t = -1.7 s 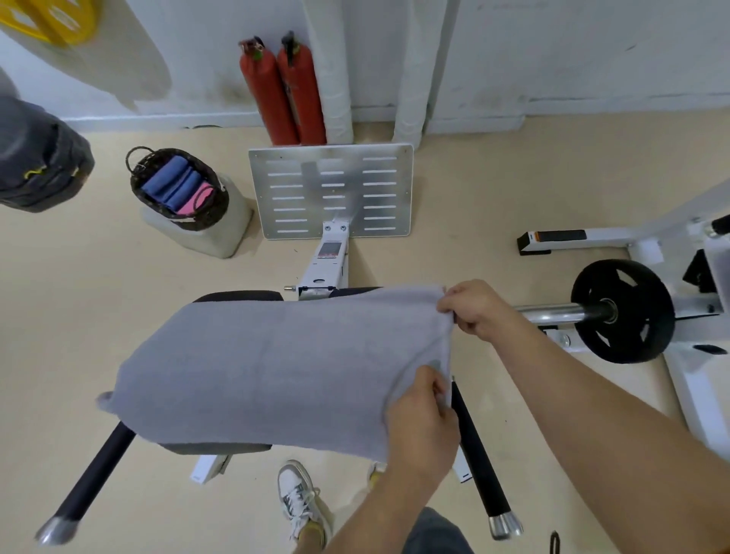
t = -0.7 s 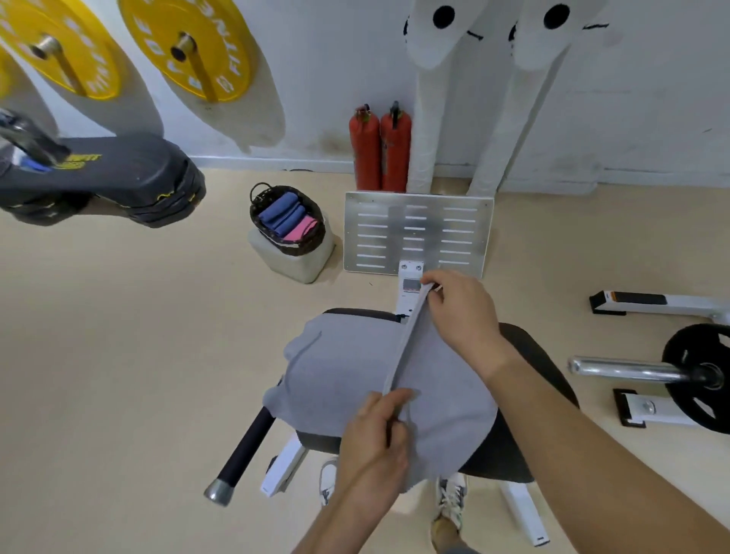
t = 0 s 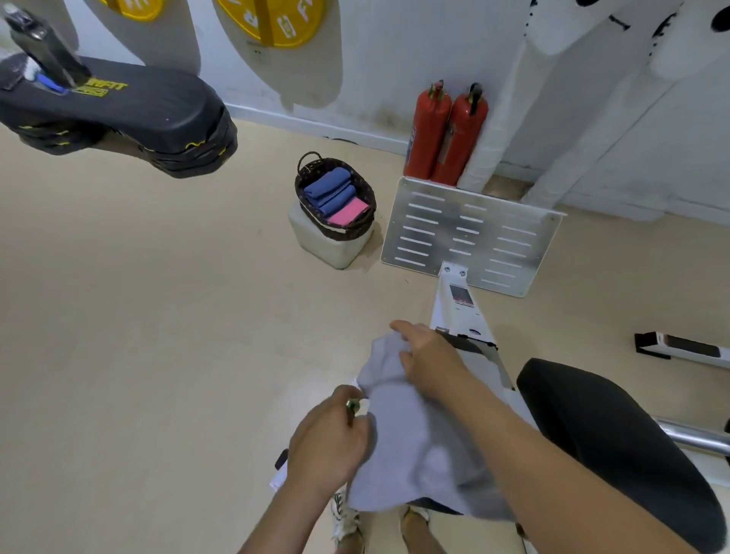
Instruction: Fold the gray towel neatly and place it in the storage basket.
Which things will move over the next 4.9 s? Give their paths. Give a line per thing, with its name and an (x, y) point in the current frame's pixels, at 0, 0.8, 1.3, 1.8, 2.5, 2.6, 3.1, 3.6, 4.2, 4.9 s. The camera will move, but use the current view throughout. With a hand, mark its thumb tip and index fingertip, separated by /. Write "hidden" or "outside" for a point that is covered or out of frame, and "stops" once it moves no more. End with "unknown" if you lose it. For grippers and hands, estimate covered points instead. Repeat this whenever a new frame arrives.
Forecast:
gray towel: (422, 440) (421, 414) (427, 422) (458, 415) (695, 453) outside hidden (507, 523) (562, 461) (586, 460)
left hand: (358, 412)/(363, 395) (388, 315)/(392, 312) (409, 314)/(413, 314) (396, 312)/(408, 318) (422, 299)/(503, 336) (437, 334)/(523, 372) (524, 313)/(615, 378) (394, 228)/(420, 216) (586, 312)/(599, 317) (642, 358)/(658, 359)
right hand: (407, 351)/(392, 325) (401, 316)/(394, 316) (406, 318)/(411, 319) (536, 389)/(524, 374) outside outside unknown

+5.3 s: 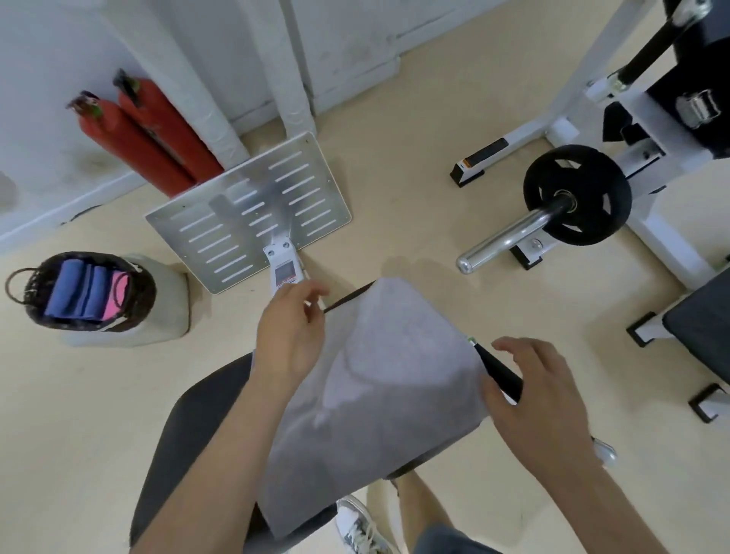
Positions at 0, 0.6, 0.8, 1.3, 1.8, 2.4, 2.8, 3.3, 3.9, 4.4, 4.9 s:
gray towel: (371, 394) (361, 396) (363, 398) (362, 399) (355, 395) (362, 412) (362, 425) (365, 436) (373, 476) (349, 416) (374, 408)
left hand: (308, 304)/(327, 290) (246, 353)/(241, 350) (269, 347)/(259, 359) (244, 342)/(249, 345) (239, 457)/(226, 465) (269, 526)/(262, 521) outside/(279, 553) outside outside (215, 428)/(227, 426) (427, 330)/(423, 323)
right hand: (485, 378)/(492, 352) (341, 335)/(336, 311) (341, 334)/(338, 317) (319, 345)/(323, 311) (466, 386)/(477, 364) (483, 414)/(483, 410) (502, 417)/(514, 415) (506, 451)/(492, 441) (527, 487)/(520, 484) (444, 324)/(441, 324) (430, 321)/(428, 323)

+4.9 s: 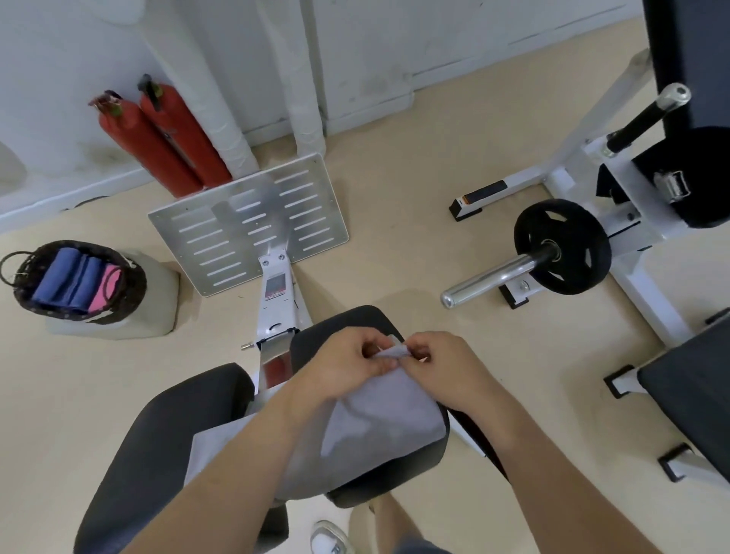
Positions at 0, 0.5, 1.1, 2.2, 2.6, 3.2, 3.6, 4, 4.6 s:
gray towel: (336, 434) (344, 415) (341, 419) (320, 392) (198, 322) (298, 242) (360, 415) (362, 414) (366, 455)
left hand: (395, 365)/(393, 356) (388, 339)/(385, 345) (389, 332)/(394, 328) (293, 299)/(317, 301) outside/(26, 181) (209, 267)/(223, 254) (331, 537)/(345, 524) (389, 515)/(398, 453) outside/(407, 530)
right hand: (399, 356)/(397, 357) (401, 360)/(406, 346) (405, 376)/(420, 365) (417, 378)/(431, 377) (364, 238)/(395, 208) (384, 215)/(359, 211) (447, 471)/(426, 462) (441, 490)/(424, 484) (400, 489)/(374, 431)

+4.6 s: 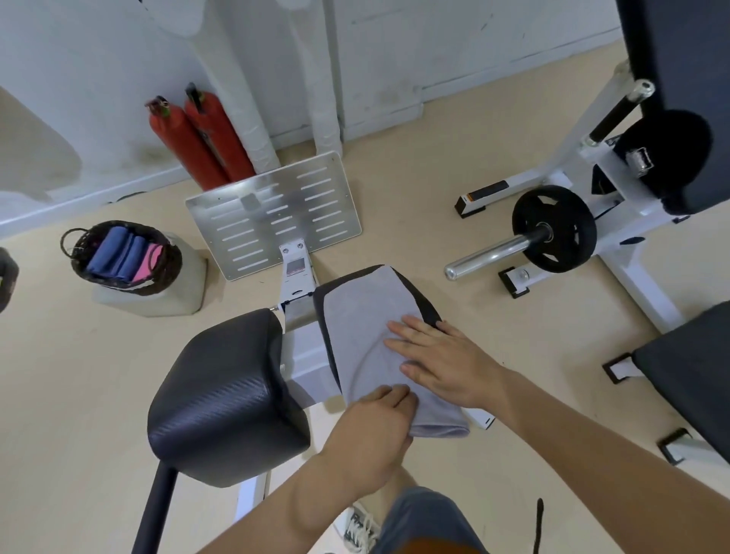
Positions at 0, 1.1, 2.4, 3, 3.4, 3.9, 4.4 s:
gray towel: (379, 348) (369, 318) (370, 301) (365, 307) (378, 329) (379, 330) (379, 321)
left hand: (405, 434)/(410, 408) (373, 279)/(361, 282) (395, 336)/(387, 291) (354, 388)/(366, 330) (357, 383)/(369, 362) (354, 333)/(354, 334) (341, 315)/(341, 285)
right hand: (405, 363)/(385, 336) (409, 288)/(419, 296) (394, 295)/(381, 284) (410, 339)/(391, 312) (416, 354)/(414, 352) (402, 326)/(396, 313) (394, 301)/(402, 295)

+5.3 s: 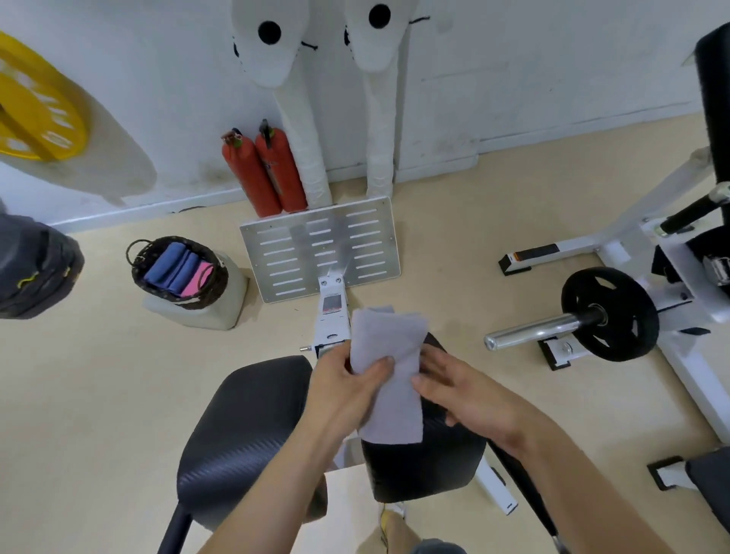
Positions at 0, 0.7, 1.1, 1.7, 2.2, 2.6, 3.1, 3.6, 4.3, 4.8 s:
gray towel: (390, 375) outside hidden outside outside outside (163, 255) (188, 272) (189, 268) (187, 265)

